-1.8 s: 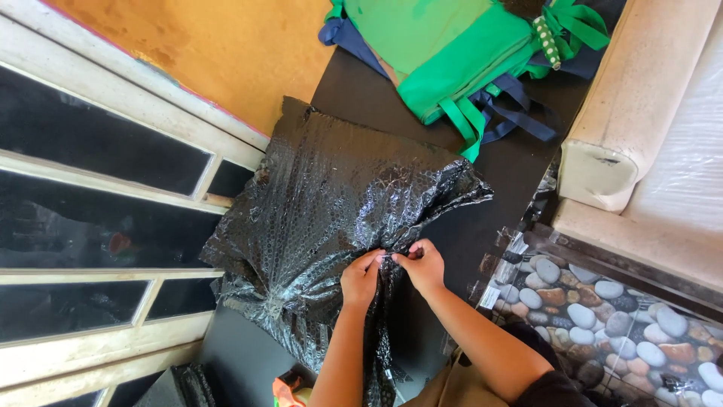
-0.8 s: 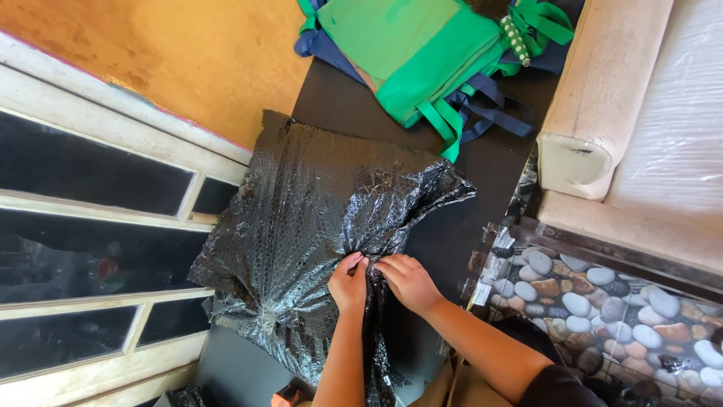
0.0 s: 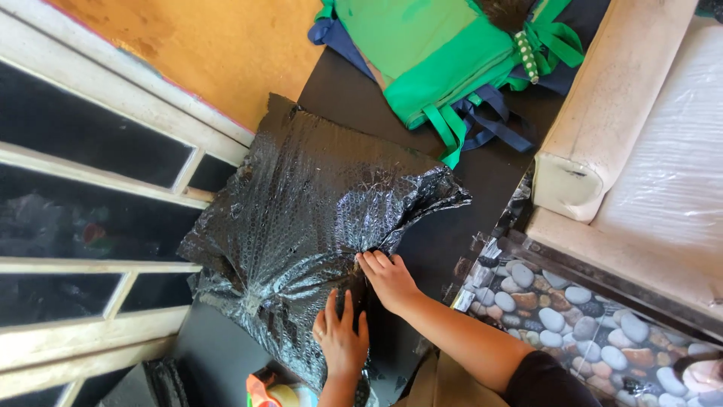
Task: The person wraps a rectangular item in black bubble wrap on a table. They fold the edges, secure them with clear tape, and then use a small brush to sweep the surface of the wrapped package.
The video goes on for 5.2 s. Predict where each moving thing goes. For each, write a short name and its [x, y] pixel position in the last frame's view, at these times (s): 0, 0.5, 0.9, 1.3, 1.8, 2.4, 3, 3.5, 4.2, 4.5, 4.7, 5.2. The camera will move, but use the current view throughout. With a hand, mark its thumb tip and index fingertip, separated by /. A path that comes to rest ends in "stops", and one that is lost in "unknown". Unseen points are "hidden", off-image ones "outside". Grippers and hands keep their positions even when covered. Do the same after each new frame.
black bubble-wrapped package: [311, 226] [311, 234] [310, 233] [313, 231] [301, 240] [302, 235] [303, 234] [300, 235] [307, 232] [304, 233] [306, 227] [297, 233]
piece of clear tape: hidden hidden hidden hidden hidden hidden hidden hidden [480, 243] [475, 249] [416, 275] [305, 352]
left hand: [362, 314]/[347, 294] [358, 377]/[321, 370] [332, 401]/[320, 399] [348, 389]/[332, 380] [351, 396]/[335, 374] [336, 369]/[332, 354] [314, 367]/[300, 372] [299, 360]/[300, 355] [303, 355]/[302, 351] [302, 356]/[302, 352] stops
right hand: [375, 282]/[359, 256] [384, 289]/[358, 267] [371, 348]/[347, 350] [367, 364]/[338, 353] [362, 371]/[361, 371] [318, 366]/[317, 353] [310, 342]/[313, 345] [439, 260]/[439, 248] [487, 245]/[491, 244] [487, 250]/[483, 255] [429, 283]/[427, 276] [308, 359]/[307, 342]

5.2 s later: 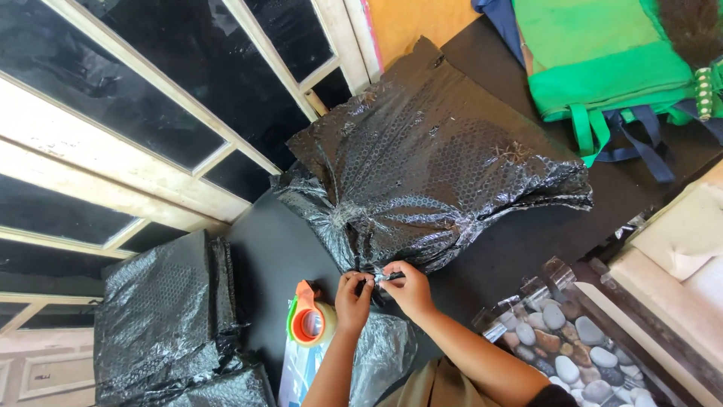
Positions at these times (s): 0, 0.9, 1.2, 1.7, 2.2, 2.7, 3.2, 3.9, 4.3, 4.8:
black bubble-wrapped package: [418, 167] [413, 168] [416, 163] [412, 161] [414, 165] [415, 165] [396, 173] [399, 175] [406, 173] [423, 174]
left hand: [371, 280]/[370, 278] [377, 264]/[368, 281] [378, 264]/[368, 281] [390, 278]/[387, 261] [398, 284]/[387, 260] [395, 282]/[390, 265] [349, 279]/[347, 261] [516, 261]/[529, 229] [509, 246]/[518, 233] [533, 234]/[537, 231]
right hand: [381, 284]/[385, 269] [388, 272]/[388, 268] [393, 274]/[394, 268] [395, 285]/[392, 277] [424, 296]/[419, 287] [451, 311]/[445, 305] [500, 301]/[494, 293] [546, 220]/[560, 220] [546, 230]/[549, 216] [548, 241]/[520, 226]

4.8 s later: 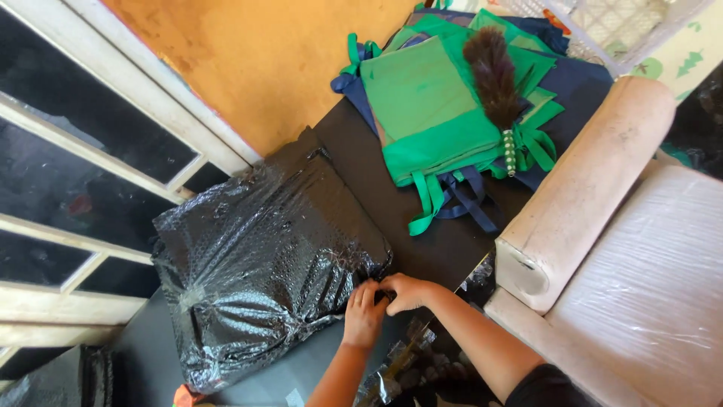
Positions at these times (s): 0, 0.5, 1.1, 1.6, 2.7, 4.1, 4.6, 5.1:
black bubble-wrapped package: [269, 262] [269, 257] [263, 254] [256, 255] [249, 261] [259, 259] [260, 261] [269, 263]
piece of clear tape: hidden hidden hidden [424, 330] [365, 259] hidden hidden hidden
left hand: [381, 301]/[383, 298] [373, 281]/[361, 270] [363, 274]/[368, 256] [364, 272]/[368, 253] [364, 271]/[366, 253] [368, 273]/[373, 251] [314, 340]/[316, 325] [328, 387]/[330, 381]
right hand: [390, 307]/[374, 293] [380, 273]/[380, 267] [375, 263]/[389, 249] [433, 325]/[440, 324] [366, 257]/[375, 257] [380, 258]/[393, 268] [374, 267]/[400, 244] [369, 250]/[392, 244]

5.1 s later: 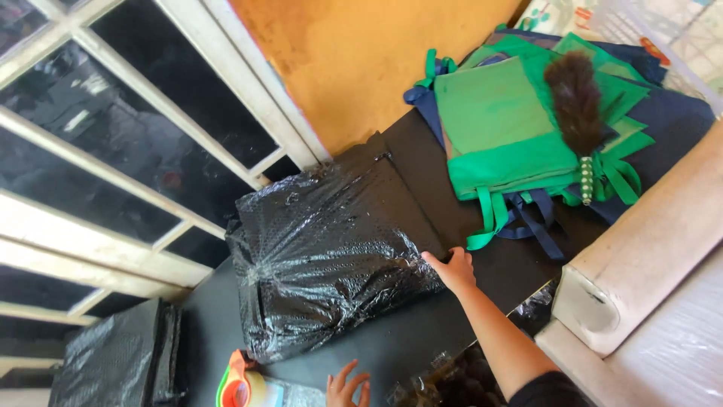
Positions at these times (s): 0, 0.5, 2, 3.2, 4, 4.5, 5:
black bubble-wrapped package: [333, 251] [336, 257] [353, 251] [319, 293] [316, 280] [325, 268] [325, 271]
left hand: [367, 379]/[369, 374] [359, 352]/[355, 349] [344, 346]/[350, 339] [348, 351]/[334, 319] [319, 323]/[316, 311] [344, 327]/[325, 299] [357, 299]/[336, 285]
right hand: [426, 255]/[447, 253] [418, 257]/[439, 247] [354, 365]/[354, 338] [414, 346]/[407, 328] [355, 260]/[355, 261] [381, 274]/[379, 237] [409, 266]/[409, 258]

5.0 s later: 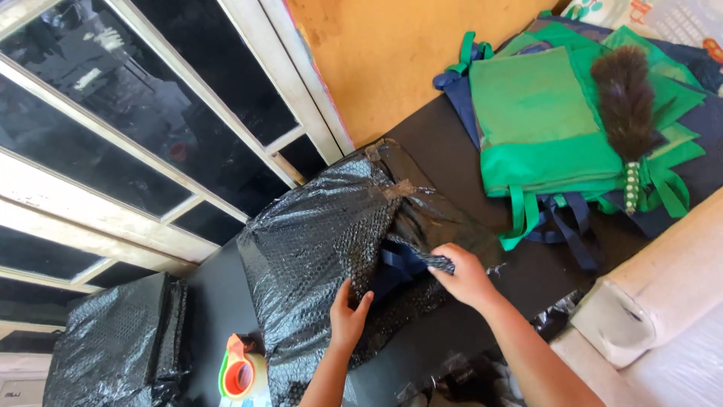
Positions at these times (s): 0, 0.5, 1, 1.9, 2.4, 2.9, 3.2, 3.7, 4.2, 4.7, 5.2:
black bubble-wrapped package: [345, 266] [346, 275] [347, 269] [362, 255] [362, 251] [350, 244] [349, 241] [361, 242] [357, 236] [350, 235] [348, 234]
left hand: [371, 295]/[349, 279] [376, 319]/[407, 299] [378, 322]/[389, 316] [394, 340]/[383, 308] [369, 319]/[372, 313] [370, 308]/[367, 307] [367, 300]/[367, 297] [372, 286]/[366, 286] [368, 284]/[365, 284] [369, 286]/[364, 277] [370, 285]/[368, 282]
right hand: [431, 267]/[431, 258] [418, 309]/[408, 306] [425, 268]/[445, 259] [404, 321]/[388, 288] [403, 302]/[399, 301] [392, 278]/[374, 262] [387, 278]/[377, 232] [389, 277]/[381, 233] [498, 340]/[497, 345] [477, 374]/[475, 379] [473, 374]/[468, 386]

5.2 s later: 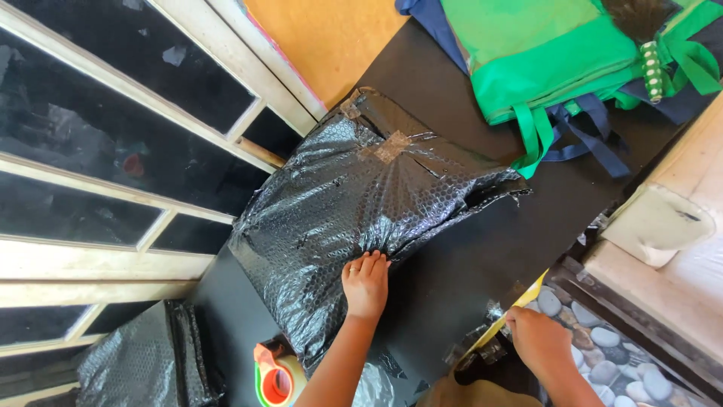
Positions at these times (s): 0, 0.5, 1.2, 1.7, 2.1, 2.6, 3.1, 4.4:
black bubble-wrapped package: [350, 213] [350, 211] [350, 211] [350, 211] [350, 217] [346, 228] [343, 229] [342, 222]
piece of clear tape: [496, 311] [426, 280] [388, 253] [384, 254] [381, 246] hidden hidden hidden
left hand: [386, 258]/[384, 256] [387, 259]/[383, 255] [392, 264]/[383, 256] [380, 252]/[375, 255] [374, 253]/[372, 250] [317, 345]/[312, 333] [307, 358]/[292, 350] [337, 364]/[322, 341]
right hand: [518, 321]/[516, 335] [433, 287]/[439, 282] [393, 251]/[402, 248] [396, 262]/[391, 257] [394, 258]/[384, 243] [397, 268]/[377, 245] [448, 272]/[440, 263] [352, 364]/[355, 363]

